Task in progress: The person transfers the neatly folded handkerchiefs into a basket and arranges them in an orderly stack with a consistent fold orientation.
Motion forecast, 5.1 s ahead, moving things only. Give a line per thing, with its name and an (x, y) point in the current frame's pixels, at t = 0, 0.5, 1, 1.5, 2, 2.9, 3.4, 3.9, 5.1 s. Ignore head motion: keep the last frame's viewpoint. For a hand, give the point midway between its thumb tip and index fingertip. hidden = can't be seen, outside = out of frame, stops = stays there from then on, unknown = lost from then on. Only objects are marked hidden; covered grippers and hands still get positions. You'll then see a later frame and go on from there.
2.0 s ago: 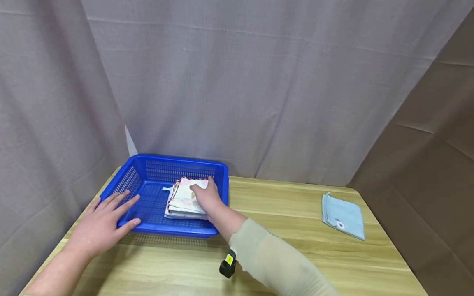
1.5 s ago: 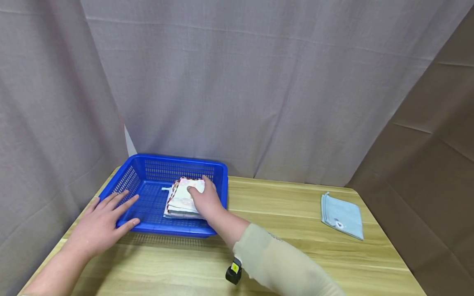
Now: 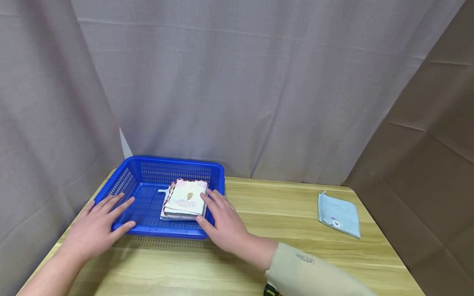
right hand: (208, 204) (218, 212) (232, 216) (247, 220) (257, 220) (273, 221) (283, 220) (292, 218) (314, 214)

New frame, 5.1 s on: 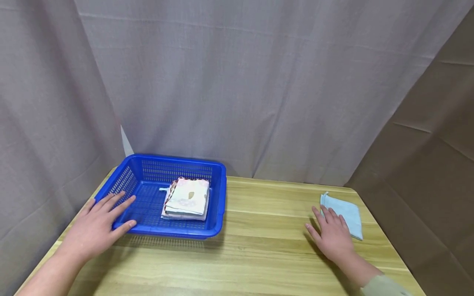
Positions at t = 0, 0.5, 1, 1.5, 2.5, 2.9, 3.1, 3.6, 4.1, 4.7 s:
right hand: (316, 215) (325, 213) (332, 210) (342, 209) (357, 210) (359, 214) stops

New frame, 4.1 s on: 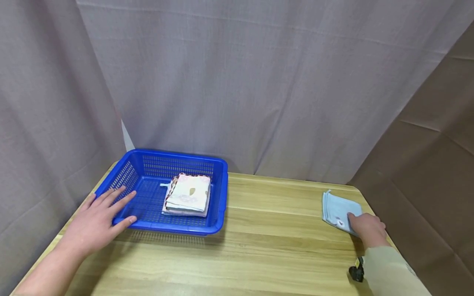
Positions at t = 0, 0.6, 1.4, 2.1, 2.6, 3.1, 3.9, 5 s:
light blue folded handkerchief: (342, 211) (342, 212) (342, 212) (342, 211) (341, 210) (340, 210) (332, 205) (310, 202)
right hand: (364, 217) (364, 215) (363, 211) (363, 204) (362, 205) (361, 204) (352, 199) (330, 194)

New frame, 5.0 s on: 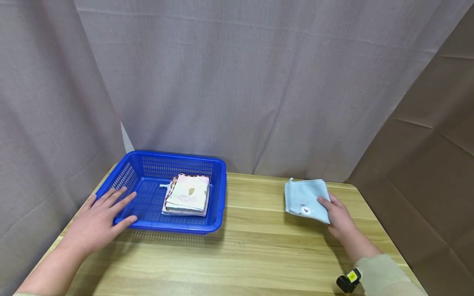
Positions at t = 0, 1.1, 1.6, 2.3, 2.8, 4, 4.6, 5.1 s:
light blue folded handkerchief: (307, 200) (289, 195) (282, 194) (268, 191) (260, 190) (236, 186) (224, 183) (213, 182)
right hand: (327, 192) (308, 188) (300, 187) (288, 184) (280, 182) (257, 178) (245, 175) (235, 172)

